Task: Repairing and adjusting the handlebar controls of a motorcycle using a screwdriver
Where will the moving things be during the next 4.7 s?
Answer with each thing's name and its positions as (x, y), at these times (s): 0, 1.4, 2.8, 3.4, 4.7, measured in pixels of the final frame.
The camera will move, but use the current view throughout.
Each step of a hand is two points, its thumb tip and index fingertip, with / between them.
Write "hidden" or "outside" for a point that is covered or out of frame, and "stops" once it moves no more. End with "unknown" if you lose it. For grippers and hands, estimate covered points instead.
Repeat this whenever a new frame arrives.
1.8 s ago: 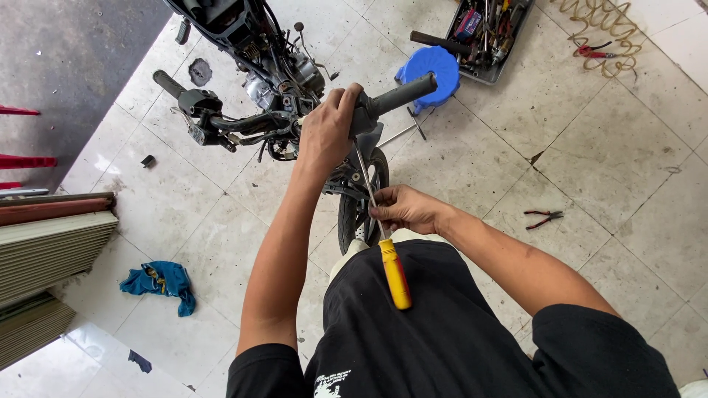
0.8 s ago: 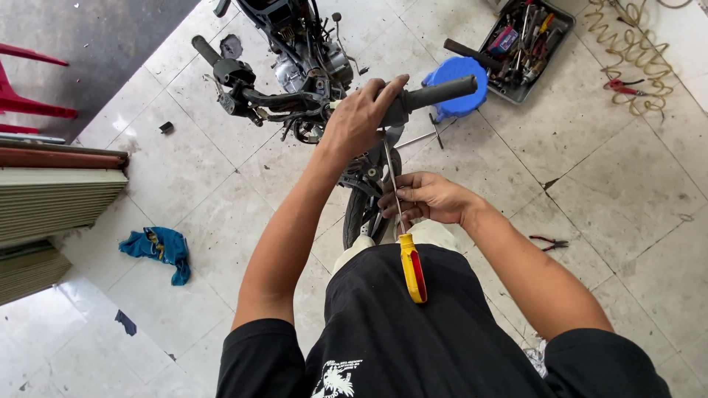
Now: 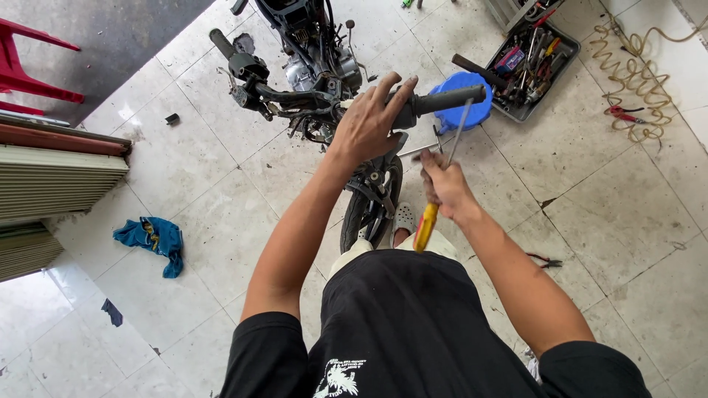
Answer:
yellow and red handled screwdriver: (442, 179) (428, 190) (414, 192) (411, 192) (418, 205)
black switch housing upper cover: (398, 107) (395, 181) (381, 183) (380, 194) (311, 103)
left hand: (398, 136)/(415, 77) (392, 195)/(385, 164) (368, 180)/(374, 162) (376, 188)/(381, 175) (303, 105)/(293, 100)
right hand: (423, 150)/(416, 164) (403, 174)/(397, 168) (373, 203)/(379, 165) (379, 175)/(381, 178) (395, 183)/(395, 200)

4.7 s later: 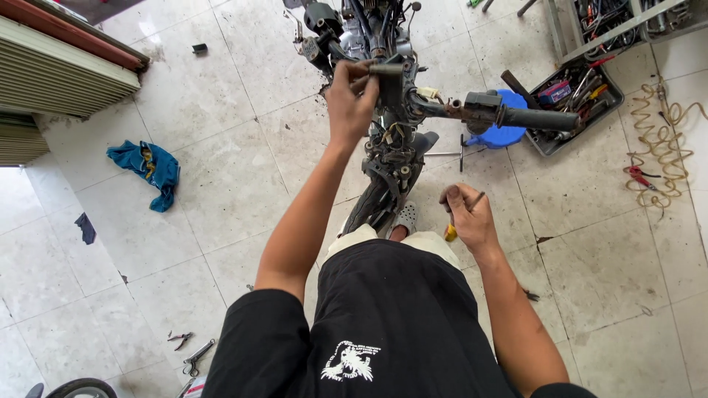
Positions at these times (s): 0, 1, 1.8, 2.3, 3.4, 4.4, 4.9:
yellow and red handled screwdriver: (465, 216) (487, 241) (481, 172) (450, 193) (480, 213) (477, 271) (454, 248)
black switch housing upper cover: (385, 82) hidden (396, 68) stops
black switch housing with cable: (481, 112) (481, 112) (473, 124) (444, 148) (446, 154) (451, 153) (450, 140)
left hand: (376, 81)/(368, 72) (426, 97)/(439, 55) (499, 101)/(488, 105) (420, 146)/(417, 136) (421, 142)/(430, 140) (425, 147)/(437, 137) (446, 145)/(438, 127)
right hand: (449, 188)/(439, 204) (473, 206)/(467, 217) (478, 136)/(484, 121) (441, 161)/(449, 152) (469, 179)/(471, 168) (455, 273)/(449, 269) (430, 274)/(441, 271)

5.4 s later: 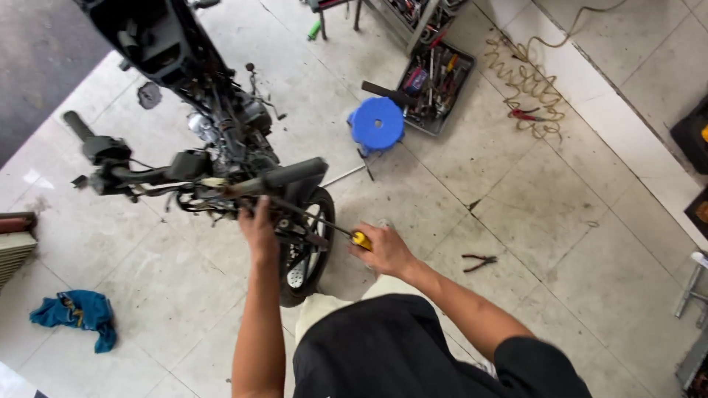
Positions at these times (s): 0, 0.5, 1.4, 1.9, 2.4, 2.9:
yellow and red handled screwdriver: (330, 224) (342, 179) (257, 105) (241, 103) (271, 123) (287, 131)
black switch housing with cable: (253, 205) (258, 208) (250, 178) (245, 158) (247, 147) (254, 156)
left hand: (266, 194)/(253, 196) (257, 197)/(246, 199) (262, 178)/(271, 172) (248, 163)/(253, 149) (243, 151)/(251, 133) (253, 160)/(265, 144)
right hand: (349, 252)/(352, 237) (395, 220)/(370, 180) (284, 132)/(265, 104) (279, 119)/(263, 104) (308, 130)/(288, 121) (326, 135)/(309, 127)

